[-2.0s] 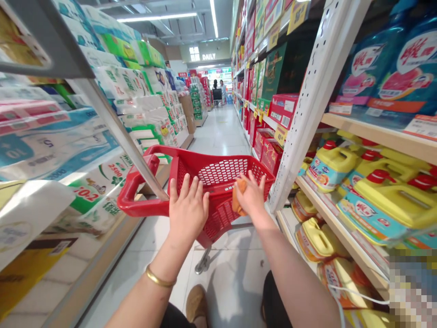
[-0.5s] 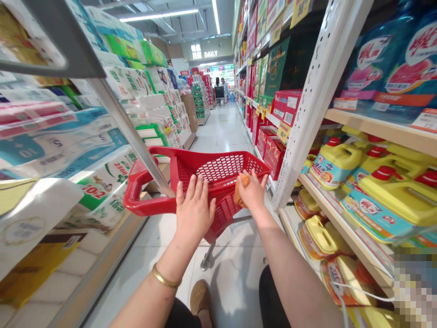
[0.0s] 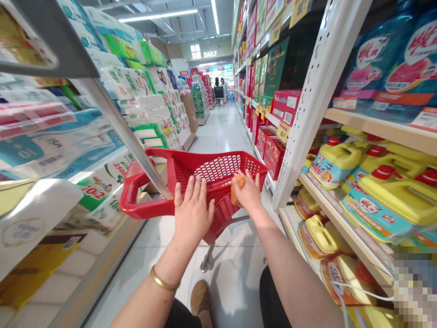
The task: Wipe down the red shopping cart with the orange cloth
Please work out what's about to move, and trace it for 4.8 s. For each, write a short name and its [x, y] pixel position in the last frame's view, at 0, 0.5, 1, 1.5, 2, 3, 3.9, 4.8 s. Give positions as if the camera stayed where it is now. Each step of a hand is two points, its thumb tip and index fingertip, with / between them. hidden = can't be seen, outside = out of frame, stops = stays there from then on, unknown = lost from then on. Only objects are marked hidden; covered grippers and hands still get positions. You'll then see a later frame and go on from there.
red shopping cart: [212, 190] [211, 189] [209, 189] [209, 189] [206, 189] [205, 190] [203, 187] [208, 186]
orange cloth: [237, 188] [234, 187] [236, 188] [235, 186] [239, 185] [233, 189] [218, 193] [256, 181]
left hand: [211, 199]/[206, 179] [205, 203]/[204, 174] [206, 201]/[204, 179] [207, 197]/[203, 179] [206, 198]/[202, 180] [209, 199]/[201, 183] [197, 194]/[194, 192] [204, 182]/[203, 182]
right hand: [233, 180]/[231, 175] [231, 181]/[228, 178] [233, 179]/[231, 174] [230, 178]/[230, 173] [237, 176]/[237, 170] [229, 179]/[227, 173] [216, 187]/[215, 182] [249, 177]/[251, 172]

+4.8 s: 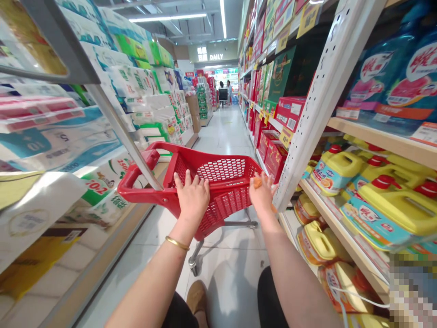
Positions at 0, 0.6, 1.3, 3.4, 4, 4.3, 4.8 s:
red shopping cart: [210, 187] [214, 191] [213, 188] [229, 191] stops
orange cloth: [257, 184] [234, 189] [254, 195] [261, 194] [280, 192] [245, 192] [242, 192]
left hand: [207, 183]/[206, 183] [213, 187]/[210, 179] [211, 186]/[210, 186] [229, 190]/[228, 184] [233, 188]/[232, 186] [232, 189]/[233, 181] [232, 191]/[231, 179]
right hand: [251, 180]/[252, 175] [231, 184]/[229, 179] [252, 185]/[254, 190] [262, 183]/[260, 182] [280, 181]/[279, 179] [239, 187]/[237, 182] [237, 187]/[236, 179]

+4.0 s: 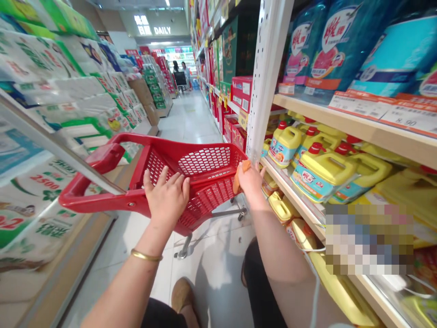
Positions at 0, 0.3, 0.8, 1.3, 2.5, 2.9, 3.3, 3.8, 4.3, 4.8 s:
orange cloth: [241, 174] [205, 182] [202, 182] [204, 181] [227, 180] [211, 181] [217, 174] [220, 173] [227, 170] [229, 170]
left hand: [187, 181]/[189, 179] [187, 182]/[188, 173] [187, 185]/[186, 172] [187, 184]/[186, 174] [186, 184]/[184, 180] [184, 184]/[179, 168] [184, 184]/[179, 168] [183, 185]/[180, 168] stops
right hand: [239, 164]/[239, 161] [197, 178]/[196, 173] [195, 178]/[194, 170] [198, 177]/[198, 167] [224, 168]/[224, 165] [206, 175]/[205, 168] [210, 171]/[210, 164] [213, 170]/[213, 165] [221, 168]/[222, 163] [223, 168]/[223, 163]

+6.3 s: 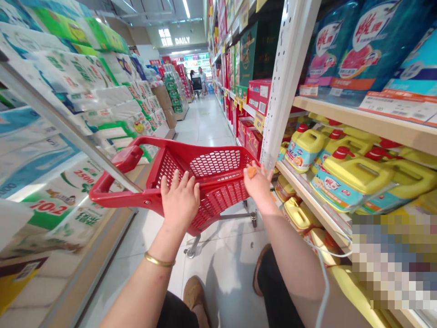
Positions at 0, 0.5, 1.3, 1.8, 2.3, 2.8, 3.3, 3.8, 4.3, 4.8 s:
red shopping cart: [201, 183] [201, 184] [202, 183] [200, 185] [199, 182] [194, 183] [192, 174] [197, 169] [187, 174] [183, 175]
orange cloth: [252, 172] [250, 172] [244, 178] [229, 181] [225, 185] [227, 192] [240, 193] [261, 169] [242, 179] [229, 184]
left hand: [198, 184]/[197, 177] [197, 185]/[194, 172] [200, 186]/[199, 176] [198, 185]/[197, 179] [194, 183]/[192, 171] [210, 184]/[211, 186] [198, 176]/[199, 180] [219, 180]/[218, 189] [215, 190]/[211, 188] [218, 208]/[205, 210]
right hand: [245, 171]/[246, 166] [243, 171]/[244, 167] [239, 172]/[237, 169] [223, 179]/[222, 174] [221, 181]/[219, 176] [222, 184]/[221, 184] [233, 185]/[231, 186] [256, 169]/[262, 160] [239, 181]/[233, 176] [230, 185]/[221, 181]

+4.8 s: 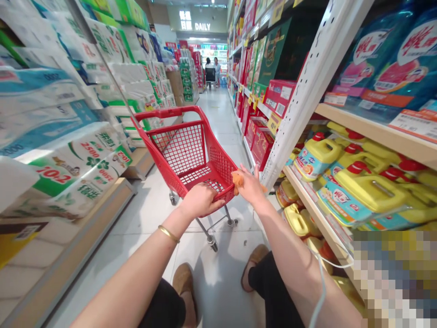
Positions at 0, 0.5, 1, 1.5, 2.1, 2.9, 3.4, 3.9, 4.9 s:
red shopping cart: [195, 164] [210, 163] [222, 161] [225, 161] [223, 159] stops
orange cloth: [238, 180] [245, 181] [248, 181] [254, 181] [249, 188] [259, 176] [263, 176] [256, 180] [247, 183]
left hand: [225, 201]/[212, 202] [212, 178]/[209, 167] [221, 174]/[217, 164] [226, 173]/[221, 162] [222, 172]/[217, 161] [222, 172]/[218, 162] [224, 172]/[220, 162] [223, 173]/[220, 164] [209, 184]/[219, 171]
right hand: [239, 181]/[231, 176] [240, 180]/[239, 170] [244, 177]/[247, 168] [250, 177]/[250, 167] [231, 186]/[229, 174] [253, 174]/[253, 166] [259, 173]/[258, 165] [249, 176]/[249, 168] [245, 181]/[243, 182]

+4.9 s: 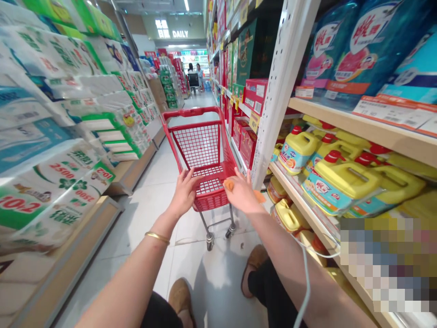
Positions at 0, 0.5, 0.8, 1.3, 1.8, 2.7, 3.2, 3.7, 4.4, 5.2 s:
red shopping cart: [205, 162] [200, 166] [200, 169] [201, 173] [201, 179] [218, 178] [217, 179] [219, 178] [218, 177] [215, 177]
orange cloth: [231, 186] [199, 210] [219, 183] [183, 204] [199, 189] [233, 191] [233, 180] [233, 180] [245, 175] [232, 178]
left hand: [191, 191]/[202, 177] [186, 183]/[191, 180] [192, 193]/[192, 201] [159, 198]/[165, 195] [157, 190]/[161, 197] [169, 183]/[167, 173] [172, 184]/[173, 174] [184, 189]/[184, 177] [187, 190]/[188, 179] [198, 190]/[201, 186]
right hand: [228, 184]/[226, 185] [198, 213]/[193, 207] [212, 184]/[210, 181] [179, 210]/[178, 201] [192, 190]/[200, 191] [228, 177]/[228, 170] [228, 179]/[227, 166] [229, 178]/[227, 167] [236, 171]/[241, 158] [228, 175]/[227, 166]

